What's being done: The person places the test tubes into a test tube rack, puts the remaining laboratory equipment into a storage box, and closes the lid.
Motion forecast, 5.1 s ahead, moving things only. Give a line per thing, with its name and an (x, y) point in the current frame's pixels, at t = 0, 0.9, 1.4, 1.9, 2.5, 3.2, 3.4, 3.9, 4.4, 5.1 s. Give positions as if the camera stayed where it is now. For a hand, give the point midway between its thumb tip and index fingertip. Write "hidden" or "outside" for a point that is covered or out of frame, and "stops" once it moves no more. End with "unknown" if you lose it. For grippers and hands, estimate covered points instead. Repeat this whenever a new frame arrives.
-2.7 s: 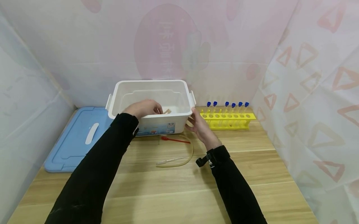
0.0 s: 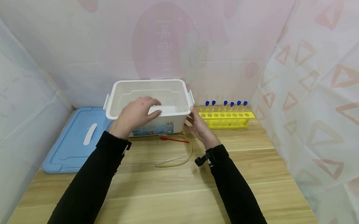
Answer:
clear plastic dropper: (169, 160) (169, 160) (169, 160) (169, 160) hidden hidden hidden hidden (174, 137) (165, 123)

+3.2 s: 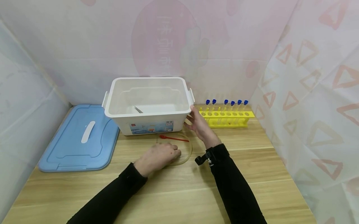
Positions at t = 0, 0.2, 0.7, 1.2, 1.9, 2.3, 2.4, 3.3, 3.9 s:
clear plastic dropper: hidden hidden hidden (174, 136) (165, 122) (163, 116) (163, 114) hidden hidden
left hand: (170, 157) (169, 157) (169, 152) (165, 138) (155, 126) (151, 120) (151, 119) (156, 100) (156, 96)

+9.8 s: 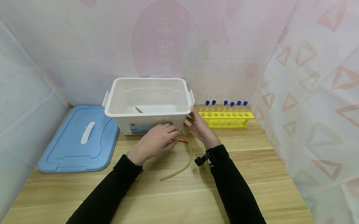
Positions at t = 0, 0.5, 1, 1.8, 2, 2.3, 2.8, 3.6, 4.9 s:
red plastic spoon: (176, 140) (176, 140) (179, 141) (171, 149) (168, 151) (167, 153) (167, 152) (165, 141) (165, 109)
left hand: (174, 139) (173, 143) (172, 145) (164, 150) (162, 151) (160, 152) (160, 152) (157, 141) (155, 110)

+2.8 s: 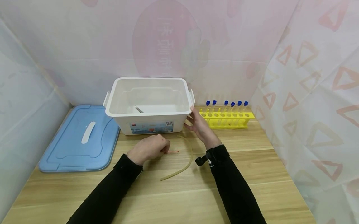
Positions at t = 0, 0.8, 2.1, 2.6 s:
red plastic spoon: (167, 152) (166, 141) (165, 109) (165, 102)
left hand: (160, 152) (158, 141) (155, 110) (156, 103)

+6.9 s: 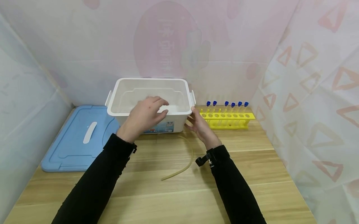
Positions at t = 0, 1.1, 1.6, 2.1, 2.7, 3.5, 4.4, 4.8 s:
yellow rubber hose with glass tip: (193, 152) (193, 152) (193, 152) (190, 154) (182, 155) (181, 141) (176, 122) (172, 107)

